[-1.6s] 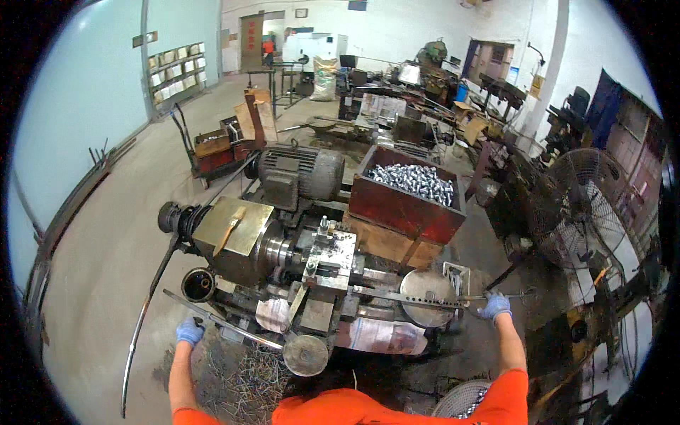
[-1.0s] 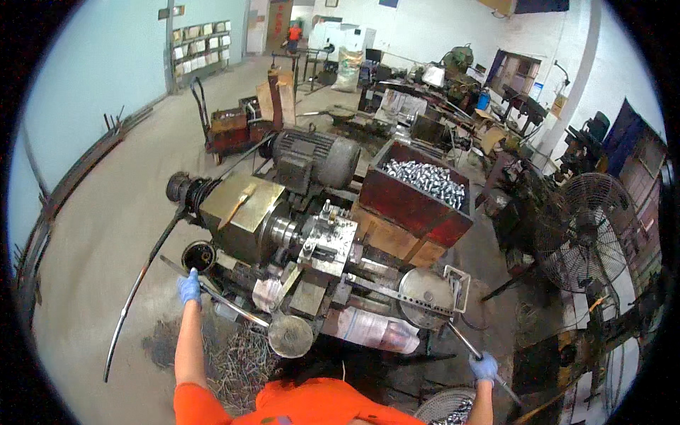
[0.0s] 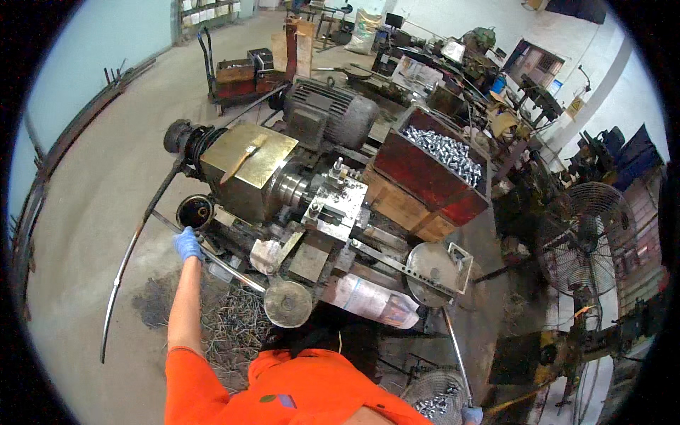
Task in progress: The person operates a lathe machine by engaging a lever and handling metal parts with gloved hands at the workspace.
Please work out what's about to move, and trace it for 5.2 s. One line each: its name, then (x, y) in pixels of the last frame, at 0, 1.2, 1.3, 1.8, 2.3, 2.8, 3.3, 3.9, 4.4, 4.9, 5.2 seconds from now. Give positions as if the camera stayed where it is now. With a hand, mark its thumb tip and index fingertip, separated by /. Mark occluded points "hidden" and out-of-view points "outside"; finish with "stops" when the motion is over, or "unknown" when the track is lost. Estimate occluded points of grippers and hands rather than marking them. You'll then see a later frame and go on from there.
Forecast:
steel feed lever with perforated bar: (447, 319) (447, 320) (447, 319) (447, 321) (449, 321) (448, 316) (449, 314) (448, 313) (448, 311) (452, 306) (463, 289)
left hand: (190, 225)/(191, 229) (189, 223)/(191, 228) (187, 225)/(187, 230) (189, 224)/(190, 229) (190, 223)/(190, 228) (191, 225)/(189, 231) (192, 225)/(190, 231) (195, 226)/(191, 228) (195, 223)/(192, 226) (222, 265)/(214, 260) (234, 265)/(230, 262)
right hand: (462, 405)/(467, 407) (461, 410)/(467, 413) (462, 409)/(467, 413) (458, 411)/(462, 415) (458, 411)/(460, 417) (455, 397)/(457, 404) (450, 375)/(452, 381) (444, 353)/(447, 359) (445, 345)/(447, 351) (471, 345)/(471, 351) (486, 312)/(489, 314)

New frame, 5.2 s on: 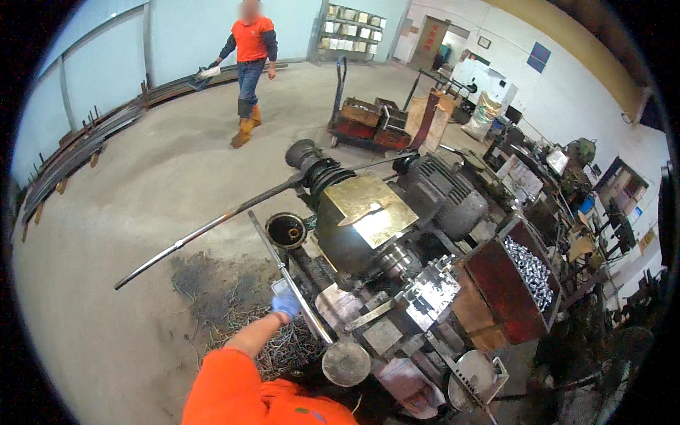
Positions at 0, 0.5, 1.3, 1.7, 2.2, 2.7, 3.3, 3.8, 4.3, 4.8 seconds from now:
steel feed lever with perforated bar: (483, 405) (476, 402) hidden hidden (478, 406) (479, 412) (470, 418) (460, 424) (457, 424) (459, 419)
left hand: (300, 290)/(298, 285) (276, 286)/(271, 283) (195, 239)/(189, 239) (194, 239)/(190, 238) (222, 249)/(219, 238) (281, 279)/(278, 276) (266, 232)/(267, 240) (281, 235)/(278, 237) (279, 234)/(277, 235) (273, 232)/(272, 236)
right hand: outside (432, 392)/(437, 392) (435, 382)/(443, 383) (458, 392)/(466, 395) outside outside outside outside outside outside

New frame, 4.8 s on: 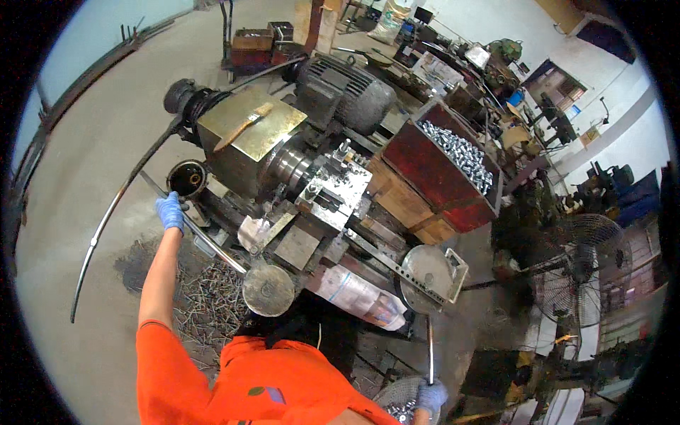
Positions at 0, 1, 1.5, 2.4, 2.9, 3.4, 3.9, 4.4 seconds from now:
steel feed lever with perforated bar: (430, 323) (451, 304) stops
long steel chuck lever: (107, 216) (107, 216) (107, 216) (107, 216) (107, 216) (112, 216) (120, 222) (134, 256)
left hand: (174, 191)/(175, 195) (204, 237)/(198, 235) (210, 239)/(203, 235) (238, 219)/(228, 221) (186, 319)/(178, 321) (84, 290)/(75, 283) (103, 278)/(101, 282) (131, 294)/(130, 299)
right hand: (423, 383)/(430, 387) (428, 347)/(438, 349) (422, 358)/(424, 362) (410, 349)/(413, 353) (389, 285)/(392, 282) (326, 169)/(332, 162) (303, 164)/(313, 155) (322, 158)/(335, 151)

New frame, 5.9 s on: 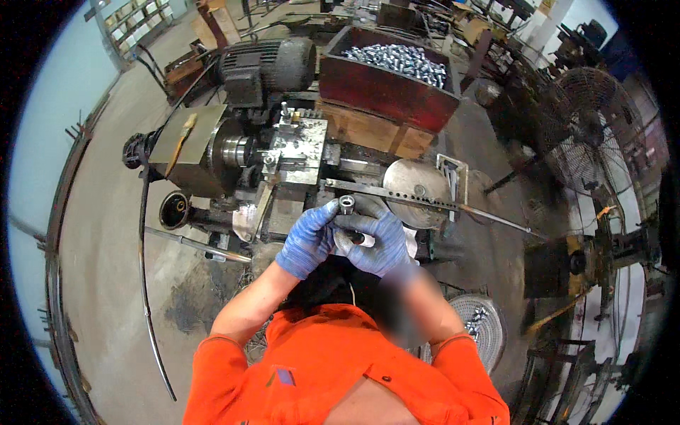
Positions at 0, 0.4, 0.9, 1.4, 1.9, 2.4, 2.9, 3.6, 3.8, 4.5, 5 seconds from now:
small shiny metal fitting: (346, 204) (337, 210) (321, 209) (323, 207) (332, 204) hidden hidden hidden hidden hidden hidden
left hand: (330, 204)/(350, 204) (322, 211)/(341, 210) (306, 209)/(323, 208) (309, 209)/(326, 207) (310, 216)/(323, 223) (229, 208)/(243, 209) (217, 217)/(233, 216) (201, 217)/(209, 216) (175, 209)/(181, 206) (190, 165)/(181, 152) (188, 164)/(182, 153)
right hand: (337, 238)/(338, 222) (329, 243)/(329, 228) (316, 242)/(315, 226) (317, 240)/(316, 225) (333, 228)/(330, 219) (410, 84)/(421, 85) (173, 338)/(196, 312) (213, 324)/(238, 314) (273, 290)/(299, 278) (367, 286)/(377, 277) (374, 281)/(380, 278)

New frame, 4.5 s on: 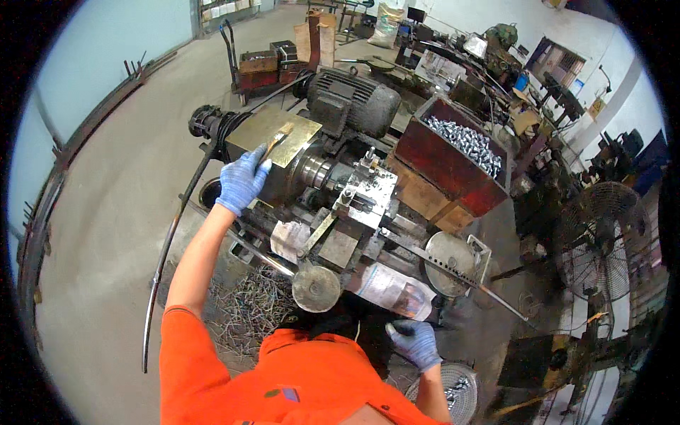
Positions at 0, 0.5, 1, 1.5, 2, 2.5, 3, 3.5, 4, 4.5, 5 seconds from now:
wooden-handled paintbrush: (272, 146) (271, 148) (242, 129) (261, 120) (329, 177) (330, 193) (282, 138) (266, 140) stops
small shiny metal fitting: hidden hidden hidden hidden hidden hidden hidden hidden hidden (464, 341) (400, 295)
left hand: (267, 163)/(263, 147) (267, 162)/(263, 148) (245, 137)/(241, 132) (267, 120)/(260, 119) (326, 185)/(325, 178) (324, 201)/(322, 198) (275, 149)/(273, 140) (227, 135)/(226, 123) (196, 151)/(194, 168) (318, 216)/(318, 200) (399, 293)/(405, 273)
right hand: (387, 330)/(394, 325) (392, 328)/(397, 326) (389, 325)/(393, 323) (394, 329)/(398, 326) (395, 333)/(399, 331) (392, 331)/(396, 328) (399, 336)/(404, 335) (414, 357)/(414, 363) (450, 373)/(453, 379) (440, 344)/(449, 340) (378, 321)/(390, 301)

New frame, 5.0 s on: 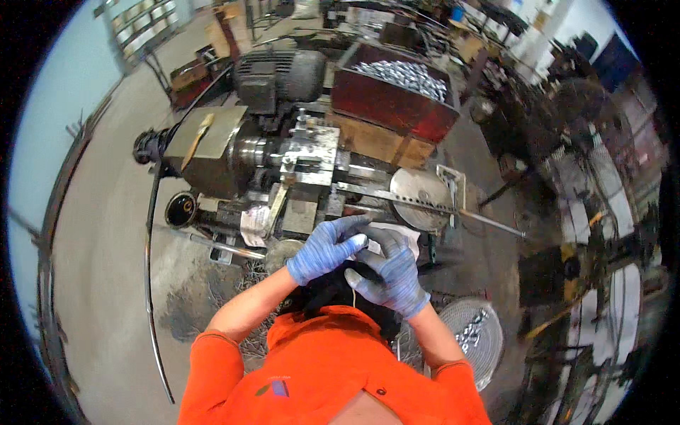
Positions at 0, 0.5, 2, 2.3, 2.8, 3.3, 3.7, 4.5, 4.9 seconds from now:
short steel feed lever with round hub: (216, 244) (216, 244) (216, 244) (216, 244) (216, 244) (216, 244) (205, 242) stops
steel feed lever with perforated bar: (454, 210) (454, 210) (454, 210) (454, 210) (454, 210) (468, 216) (457, 229) (459, 238) (459, 239)
long steel chuck lever: (148, 271) (148, 271) (122, 261) (118, 249) (126, 268) stops
small shiny metal fitting: (364, 240) (330, 219) hidden hidden (274, 159) (274, 159) hidden hidden hidden
left hand: (364, 240)/(366, 218) (320, 213)/(333, 196) (120, 280)/(117, 277) (124, 253)/(122, 250) (213, 254)/(208, 252) (166, 237)/(167, 237) (199, 214)/(194, 214) stops
right hand: (352, 275)/(356, 250) (322, 252)/(325, 235) (258, 170)/(278, 160) (260, 167)/(279, 159) (421, 194)/(428, 193) (490, 232)/(501, 225) (479, 263)/(490, 266) (496, 322)/(503, 325) (494, 322)/(502, 326)

